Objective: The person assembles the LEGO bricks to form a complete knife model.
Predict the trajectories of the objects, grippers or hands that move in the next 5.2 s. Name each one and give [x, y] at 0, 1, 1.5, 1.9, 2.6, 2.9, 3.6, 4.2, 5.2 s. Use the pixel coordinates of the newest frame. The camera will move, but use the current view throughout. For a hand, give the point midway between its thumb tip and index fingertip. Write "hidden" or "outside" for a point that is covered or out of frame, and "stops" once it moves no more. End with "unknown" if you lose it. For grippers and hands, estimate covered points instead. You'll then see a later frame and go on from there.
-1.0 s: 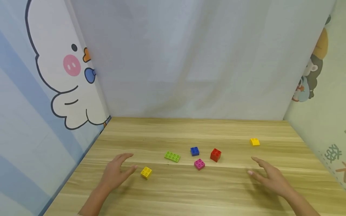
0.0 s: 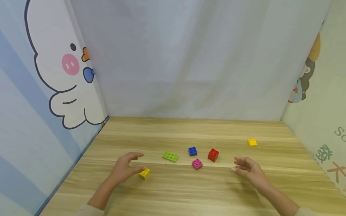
red square brick: [213, 155] [213, 155] [213, 155] [213, 155] [213, 154] [213, 154] [213, 155] [213, 156] [210, 164]
left hand: [145, 158] [151, 152] [156, 150] [160, 149] [165, 149] [166, 150] [167, 154] [167, 151] [169, 152]
right hand: [228, 160] [219, 154] [216, 152] [214, 149] [210, 150] [209, 152] [209, 154] [208, 154] [206, 162]

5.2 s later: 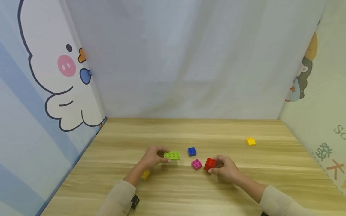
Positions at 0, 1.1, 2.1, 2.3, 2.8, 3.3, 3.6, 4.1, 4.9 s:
red square brick: [210, 164] [196, 172] [194, 175] [194, 176] [193, 177] stops
lime green flat brick: [172, 155] [181, 157] [189, 166] [191, 167] [193, 170] stops
left hand: [168, 153] [177, 155] [185, 163] [186, 164] [188, 166] stops
right hand: [205, 162] [194, 170] stops

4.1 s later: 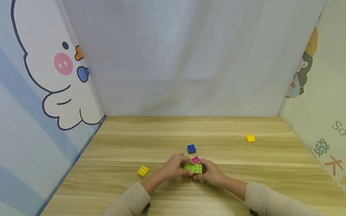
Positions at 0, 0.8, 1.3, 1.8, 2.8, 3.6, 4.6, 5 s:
right hand: [191, 169] [191, 169] [190, 168] [190, 168] [191, 167] [197, 158] stops

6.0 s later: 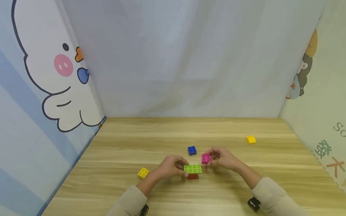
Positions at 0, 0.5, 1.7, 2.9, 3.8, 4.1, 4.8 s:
pink square brick: [206, 159] [206, 157] [200, 160] [195, 164] stops
right hand: [203, 157] [202, 155] [196, 156] [192, 161] [191, 162] [192, 159] [194, 153]

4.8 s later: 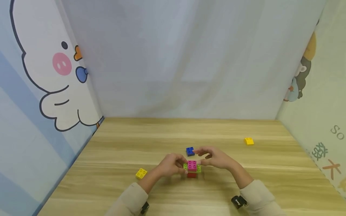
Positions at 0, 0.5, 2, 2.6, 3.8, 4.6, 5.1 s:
blue square brick: [190, 151] [190, 151] [190, 151] [192, 147] [202, 147] [201, 153] [198, 155]
right hand: [192, 154] [194, 149] [189, 148] [191, 145] [200, 144] [199, 150] [197, 153]

